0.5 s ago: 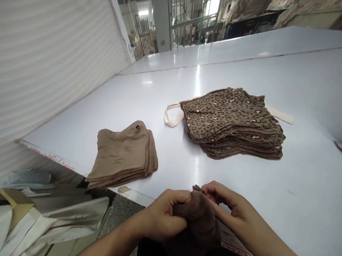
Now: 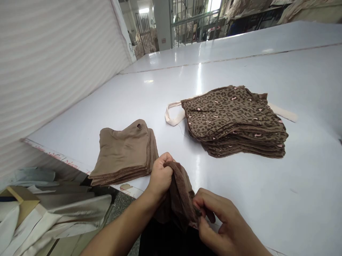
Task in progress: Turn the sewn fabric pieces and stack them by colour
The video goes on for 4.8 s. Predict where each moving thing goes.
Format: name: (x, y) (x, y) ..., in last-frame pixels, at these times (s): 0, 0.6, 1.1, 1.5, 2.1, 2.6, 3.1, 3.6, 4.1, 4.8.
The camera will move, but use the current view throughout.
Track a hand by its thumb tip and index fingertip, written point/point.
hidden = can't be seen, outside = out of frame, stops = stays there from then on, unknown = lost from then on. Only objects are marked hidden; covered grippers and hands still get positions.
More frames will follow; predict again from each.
plain brown sewn fabric piece: (179, 196) (197, 207) (197, 203) (197, 207) (195, 202) (191, 193) (186, 198) (211, 197) (220, 202) (208, 201)
left hand: (177, 169)/(169, 167) (213, 189)/(208, 191) (199, 182)/(195, 197) (195, 176)/(193, 192) (190, 184)/(194, 196) (190, 170)/(194, 180) (190, 179)/(200, 175) (180, 187)/(188, 183) (197, 184)/(191, 184) (194, 190)/(195, 182)
right hand: (198, 222)/(205, 224) (219, 195)/(212, 195) (207, 190)/(207, 180) (207, 187)/(204, 193) (204, 189)/(199, 193) unknown

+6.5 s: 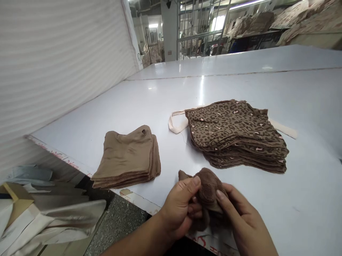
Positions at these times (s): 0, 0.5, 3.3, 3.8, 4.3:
plain brown sewn fabric piece: (207, 198) (216, 217) (211, 200) (205, 204) (204, 209)
left hand: (200, 177)/(197, 192) (215, 187)/(200, 189) (202, 185)/(200, 174) (211, 184)/(209, 191) (206, 178)/(205, 192)
right hand: (219, 190)/(214, 185) (237, 189)/(232, 200) unknown

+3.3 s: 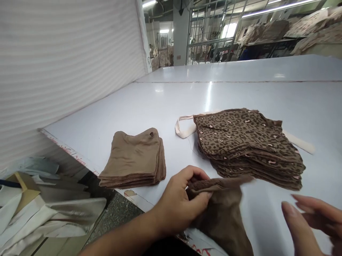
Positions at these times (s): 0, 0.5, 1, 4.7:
plain brown sewn fabric piece: (222, 213) (215, 217) (213, 222) (138, 158)
left hand: (212, 196)/(210, 184) (223, 196)/(219, 203) (218, 189)/(215, 203) (115, 133)/(118, 127)

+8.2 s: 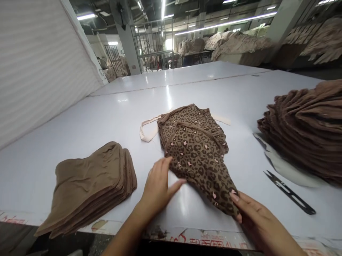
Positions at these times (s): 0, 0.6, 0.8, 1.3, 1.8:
leopard-print sewn fabric piece: (200, 162) (205, 194) (202, 194) (204, 197) (205, 199)
left hand: (178, 172)/(171, 158) (205, 215)/(205, 213) (238, 223)/(234, 218) (234, 223)/(235, 223) (229, 220)/(236, 224)
right hand: (230, 196)/(226, 199) (236, 206)/(226, 202) (242, 212)/(231, 206) (246, 214)/(236, 209) (253, 226)/(251, 217)

